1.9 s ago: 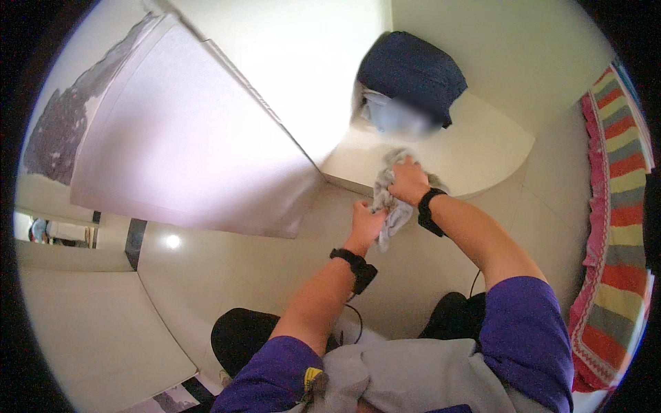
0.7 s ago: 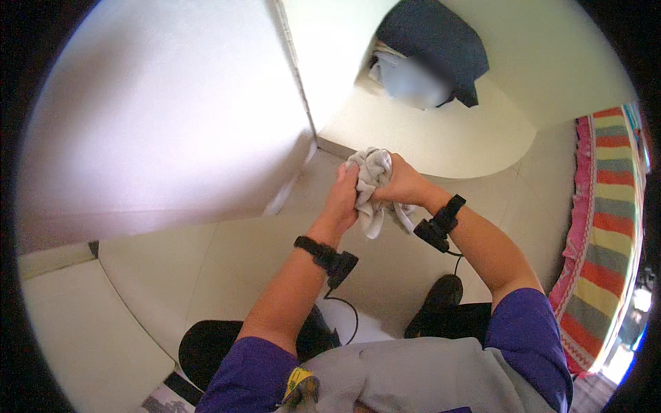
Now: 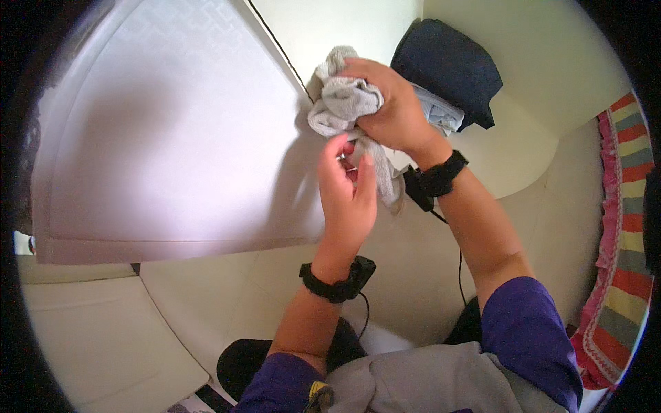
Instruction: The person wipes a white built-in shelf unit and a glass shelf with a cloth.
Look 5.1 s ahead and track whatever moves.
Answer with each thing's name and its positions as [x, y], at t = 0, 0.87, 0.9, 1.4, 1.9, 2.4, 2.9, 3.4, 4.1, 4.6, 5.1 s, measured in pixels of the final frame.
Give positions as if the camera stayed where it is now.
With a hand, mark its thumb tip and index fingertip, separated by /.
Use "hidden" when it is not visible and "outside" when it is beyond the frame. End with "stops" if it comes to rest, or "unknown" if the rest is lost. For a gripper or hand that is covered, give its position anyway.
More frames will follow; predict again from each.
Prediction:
light grey cleaning cloth: [348, 106] [357, 141] [357, 146] [359, 145] [387, 196] [384, 30] [393, 201] [349, 147] [391, 13] [346, 43] outside
left hand: [371, 159]/[343, 135] [349, 159]/[353, 160] [347, 160]/[353, 162] [353, 160]/[360, 168] [374, 168]/[374, 173] [372, 101]/[368, 69] [374, 224]/[381, 211] [349, 181]/[343, 153] [375, 95]/[383, 78] [333, 122]/[338, 106] [335, 100]/[338, 83]
right hand: [353, 111]/[346, 76] [350, 150]/[346, 111] [352, 154]/[348, 116] [363, 150]/[347, 113] [364, 173]/[355, 153] [376, 23]/[389, 4] [377, 181]/[357, 160] [364, 152]/[345, 131] outside [344, 45]/[350, 4] outside

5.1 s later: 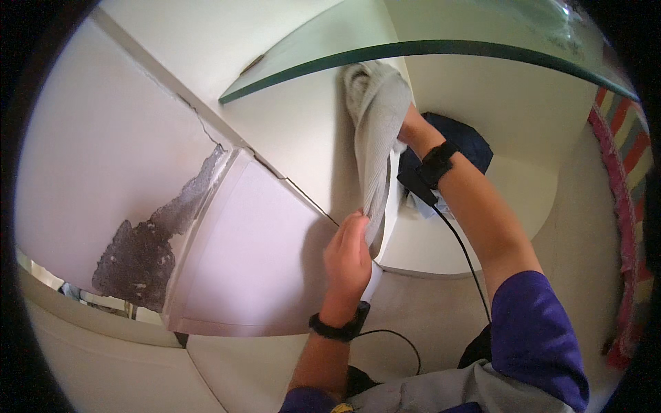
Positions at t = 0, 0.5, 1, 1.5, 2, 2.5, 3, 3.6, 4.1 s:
light grey cleaning cloth: [378, 124] [337, 131] [386, 197] [334, 147] [452, 292] [482, 283] [462, 265] [424, 270] [467, 304]
left hand: [361, 229]/[361, 216] [366, 253]/[371, 238] [378, 262]/[382, 246] [368, 260]/[369, 246] [423, 304]/[419, 296] [443, 314]/[438, 308] [469, 283]/[467, 276] [419, 296]/[424, 291] [451, 308]/[459, 307]
right hand: [355, 105]/[353, 79] [315, 115]/[308, 68] [372, 188]/[361, 163] [320, 113]/[317, 82] [450, 262]/[444, 256] [496, 260]/[490, 253] [458, 255]/[470, 223] [407, 248]/[404, 234] [487, 298]/[483, 283]

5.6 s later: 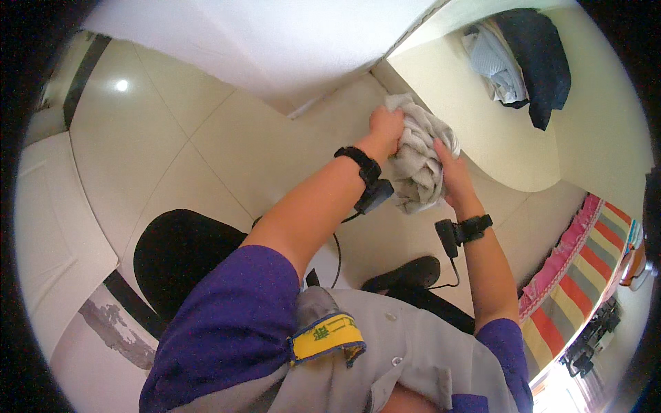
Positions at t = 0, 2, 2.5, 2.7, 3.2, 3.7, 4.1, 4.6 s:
light grey cleaning cloth: [419, 153] [422, 140] [409, 123] [423, 147] [428, 151] [450, 192] [390, 143] [427, 181]
left hand: [403, 110]/[403, 112] [400, 94]/[398, 94] [384, 77]/[381, 77] [398, 95]/[395, 97] [406, 104]/[404, 101] [428, 156]/[423, 153] [378, 84]/[375, 81] [418, 136]/[415, 135]
right hand: [441, 141]/[430, 140] [433, 134]/[445, 124] [420, 116]/[429, 104] [431, 141]/[437, 129] [438, 146]/[450, 134] [464, 199]/[467, 177] [410, 137]/[402, 135] [442, 174]/[442, 171]

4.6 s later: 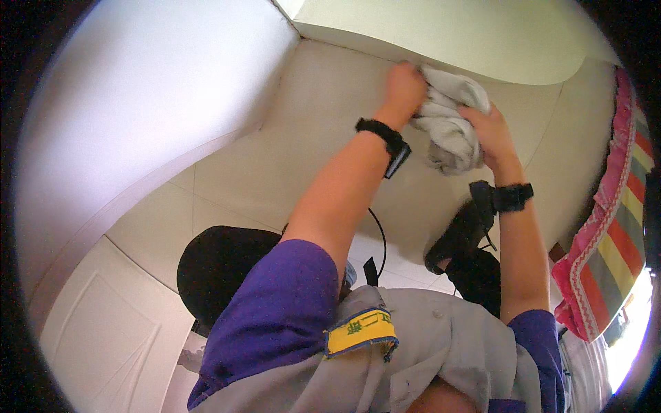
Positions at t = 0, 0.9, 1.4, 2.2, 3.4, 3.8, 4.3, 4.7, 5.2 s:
light grey cleaning cloth: [450, 119] [487, 139] [370, 103] [513, 150] [589, 157] [518, 104] [568, 88] [538, 69] [561, 55]
left hand: [419, 74]/[416, 75] [472, 119]/[463, 110] [364, 99]/[364, 87] [495, 145]/[501, 127] [593, 157]/[590, 148] [539, 97]/[523, 70] [580, 89]/[570, 77] [548, 76]/[524, 38] [548, 87]/[551, 53]
right hand: [462, 106]/[460, 102] [521, 131]/[508, 86] [398, 85]/[366, 49] [554, 148]/[554, 131] [600, 169]/[595, 150] [523, 99]/[509, 90] [585, 94]/[572, 90] [541, 74]/[546, 58] [565, 45]/[571, 40]

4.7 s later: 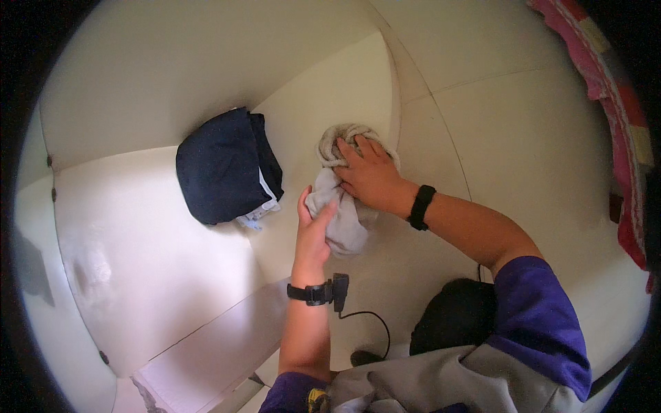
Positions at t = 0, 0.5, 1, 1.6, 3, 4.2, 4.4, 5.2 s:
light grey cleaning cloth: [339, 191] [355, 107] [382, 153] [308, 337] [270, 345] hidden hidden hidden
left hand: [333, 202]/[313, 187] [380, 157]/[346, 132] [378, 208]/[372, 182] [284, 336]/[289, 319] [259, 354]/[266, 345] unknown
right hand: [349, 183]/[336, 167] [348, 85]/[345, 63] [390, 135]/[395, 115] [297, 321]/[297, 300] [294, 354]/[283, 342] unknown

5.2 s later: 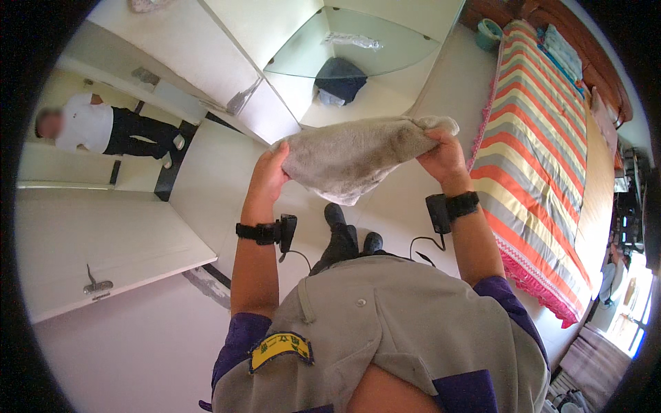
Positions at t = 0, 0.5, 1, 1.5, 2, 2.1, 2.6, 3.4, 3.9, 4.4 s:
light grey cleaning cloth: [356, 155] [309, 117] [305, 86] [377, 58] [416, 53] [412, 53] [404, 49] outside [443, 7] [424, 12]
left hand: [285, 140]/[298, 142] [245, 119]/[248, 136] [301, 89]/[315, 91] [370, 55]/[381, 57] [350, 61]/[360, 44] [351, 62]/[358, 49] [374, 58]/[375, 46] outside [450, 9]/[445, 3] [428, 10]/[424, 6]
right hand: [430, 126]/[417, 118] [365, 91]/[374, 98] [307, 117]/[306, 108] [392, 52]/[377, 60] [401, 63]/[409, 50] [401, 65]/[411, 52] [413, 50]/[412, 43] outside [467, 4]/[458, 0] [449, 14]/[437, 8]

